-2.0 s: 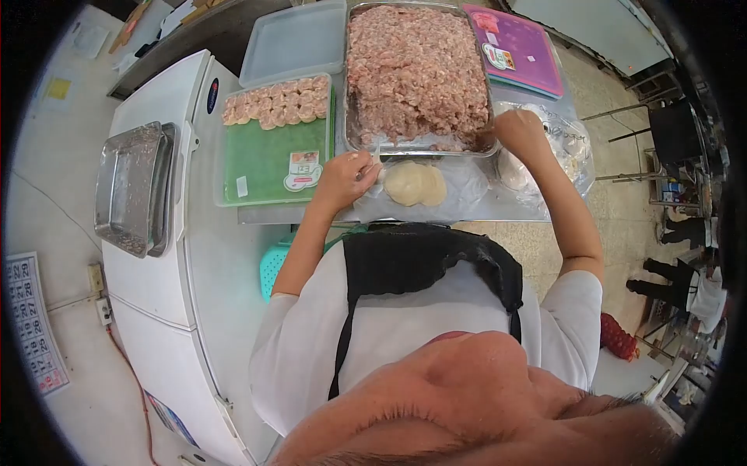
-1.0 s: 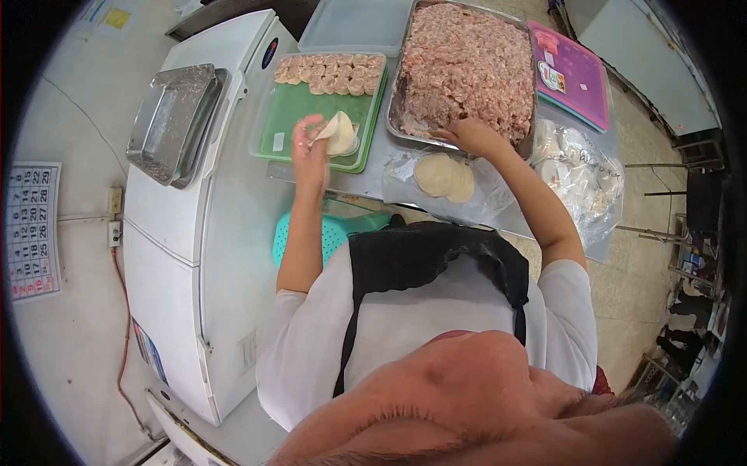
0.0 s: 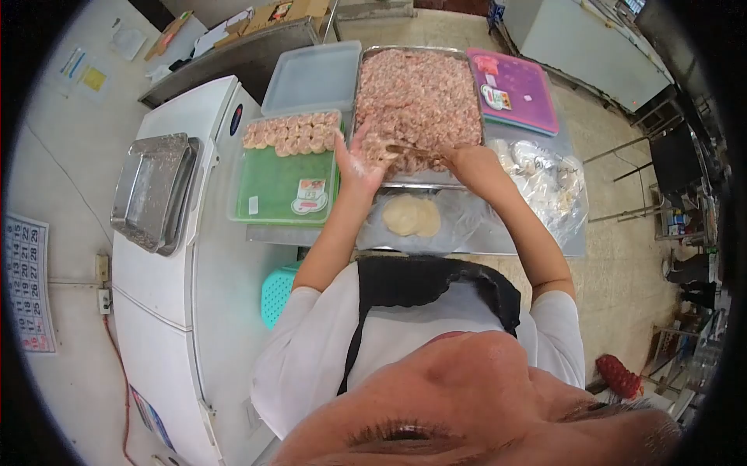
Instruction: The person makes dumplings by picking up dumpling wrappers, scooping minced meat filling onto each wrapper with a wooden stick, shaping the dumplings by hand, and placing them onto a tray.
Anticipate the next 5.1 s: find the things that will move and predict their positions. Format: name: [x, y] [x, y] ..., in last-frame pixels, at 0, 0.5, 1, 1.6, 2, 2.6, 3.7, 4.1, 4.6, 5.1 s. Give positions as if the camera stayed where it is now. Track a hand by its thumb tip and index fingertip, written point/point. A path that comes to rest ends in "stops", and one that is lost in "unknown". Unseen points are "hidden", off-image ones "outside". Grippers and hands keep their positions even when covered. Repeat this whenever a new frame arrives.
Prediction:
wooden stick: [412, 151] [443, 165] [469, 178] [485, 158] [463, 145] [437, 163] hidden hidden [404, 152] [411, 143]
round dumpling wrapper: [376, 149] [376, 144] [387, 168] [441, 170] [426, 151] [415, 154] [285, 169] [312, 172] [342, 174] [373, 149]
left hand: [334, 131]/[371, 124] [388, 149]/[367, 117] [402, 174]/[384, 141] [458, 185]/[450, 165] [446, 161]/[431, 150] [430, 175]/[428, 152] [301, 175]/[294, 149] [331, 180]/[322, 169] [360, 180]/[348, 156] [391, 161]/[380, 148]
right hand: [447, 163]/[444, 151] [500, 146]/[505, 147] [486, 173]/[493, 175] [509, 165]/[501, 158] [492, 158]/[485, 146] [469, 173]/[463, 164] [423, 168]/[442, 172] [391, 159]/[403, 163] [427, 157]/[432, 166] [447, 154]/[442, 144]

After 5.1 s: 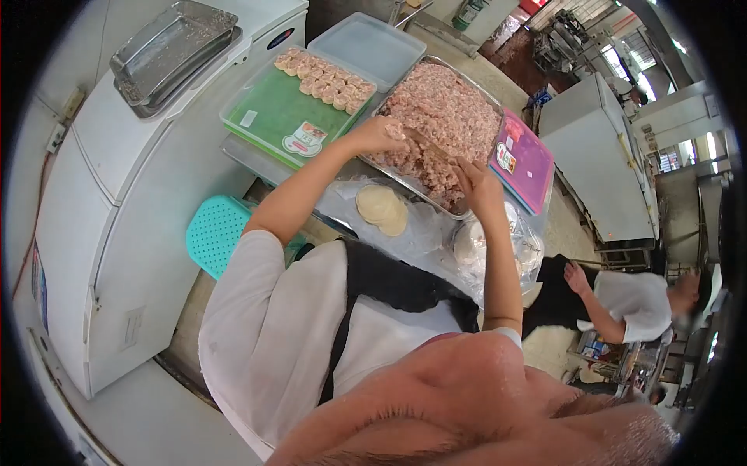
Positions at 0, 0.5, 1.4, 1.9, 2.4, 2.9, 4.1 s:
wooden stick: [431, 146] [453, 163] [398, 136] [405, 151] [436, 193] [470, 199] [454, 198]
round dumpling wrapper: [394, 132] [408, 139] [381, 116] [331, 97] [293, 81] hidden [298, 80]
left hand: [405, 150]/[400, 135] [417, 159]/[419, 131] [385, 136]/[393, 117] [330, 118]/[340, 94] [296, 88]/[295, 65] [351, 112]/[358, 92] [374, 162]/[376, 157]
right hand: [456, 172]/[455, 162] [470, 183]/[469, 177] [417, 169]/[420, 161] [412, 167]/[418, 160] [436, 219]/[436, 217] [486, 205]/[491, 214] [479, 207]/[480, 210]

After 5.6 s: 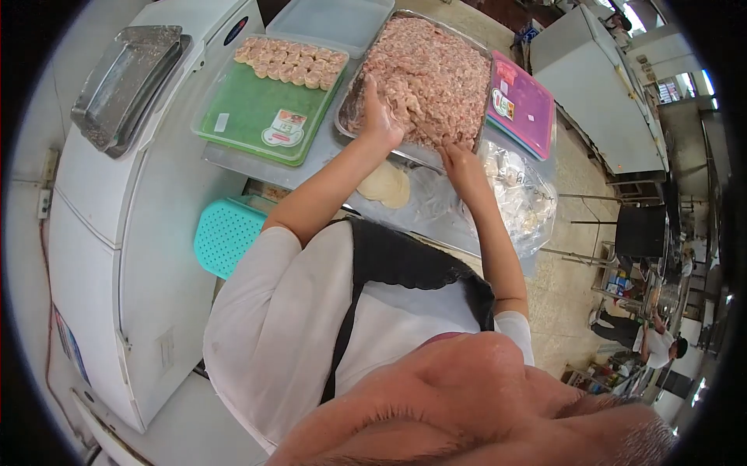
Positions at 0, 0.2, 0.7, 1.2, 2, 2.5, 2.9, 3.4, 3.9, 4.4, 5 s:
wooden stick: [431, 132] [444, 130] [470, 133] [460, 132] [465, 142] [476, 127] [437, 125] [370, 107] [422, 156] [445, 161] [464, 155]
round dumpling wrapper: [394, 110] [394, 114] [440, 119] [421, 118] [434, 118] [432, 118] [407, 108] [331, 82] [241, 67] [251, 66] [249, 67]
left hand: [368, 77]/[401, 76] [373, 78]/[402, 76] [458, 136]/[456, 91] [433, 136]/[428, 120] [441, 138]/[436, 119] [450, 136]/[442, 95] [413, 131]/[414, 102] [340, 104]/[343, 74] [246, 76]/[235, 57] [253, 67]/[247, 47] [410, 153]/[410, 123]
right hand: [440, 150]/[444, 144] [468, 152]/[466, 146] [494, 157]/[483, 164] [482, 151]/[480, 139] [486, 157]/[483, 146] [499, 156]/[495, 148] [468, 152]/[469, 140] [393, 132]/[395, 123] [428, 178]/[426, 170] [448, 178]/[448, 173] [472, 156]/[484, 162]

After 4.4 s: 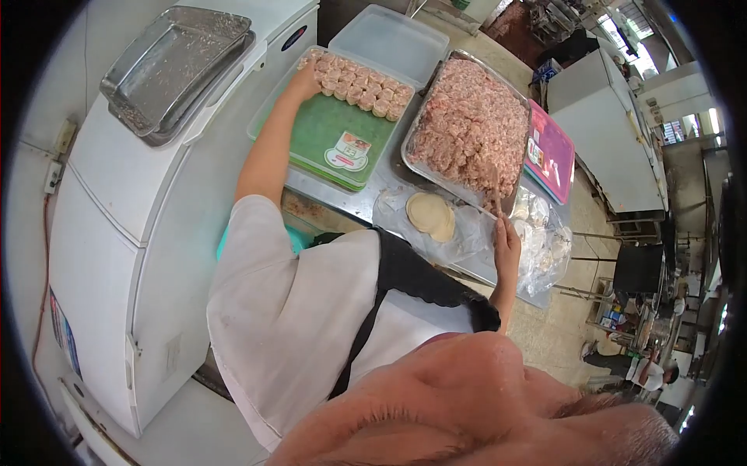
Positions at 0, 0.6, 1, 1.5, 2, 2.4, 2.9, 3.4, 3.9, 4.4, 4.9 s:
wooden stick: [497, 206] [509, 201] [505, 204] [507, 204] [489, 208] [479, 203] [470, 196] [461, 190] [452, 183] [456, 169] [445, 172]
round dumpling wrapper: hidden hidden [446, 219] [443, 215] [438, 214] [431, 198] [431, 212] [434, 212] [432, 200] [425, 201] [408, 178]
left hand: [318, 82]/[313, 59] [472, 196]/[473, 169] [443, 217]/[442, 204] [441, 220]/[437, 212] [437, 224]/[433, 216] [426, 199]/[429, 189] [430, 228]/[434, 218] [432, 218]/[431, 212] [426, 190]/[425, 190] [429, 192]/[434, 194] [406, 170]/[411, 167]
right hand: [500, 221]/[497, 216] [517, 202]/[524, 208] [517, 211]/[515, 213] [521, 202]/[521, 205] [508, 211]/[509, 215] [493, 211]/[498, 217] [450, 171]/[453, 177] [450, 184]/[458, 188] [464, 181]/[470, 183] [470, 170]/[476, 178] [457, 176]/[455, 186]

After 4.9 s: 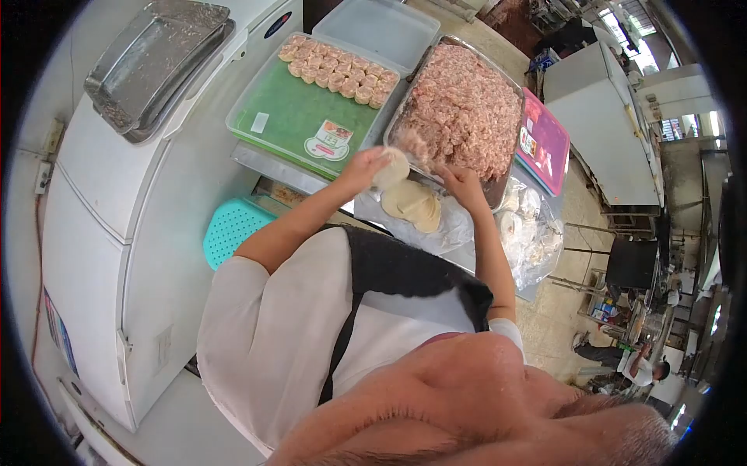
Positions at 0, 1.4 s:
wooden stick: [430, 162] [523, 184]
round dumpling wrapper: [390, 168] [510, 168]
left hand: [388, 160]/[393, 156] [519, 182]/[529, 157]
right hand: [442, 166]/[441, 176] [540, 206]/[530, 203]

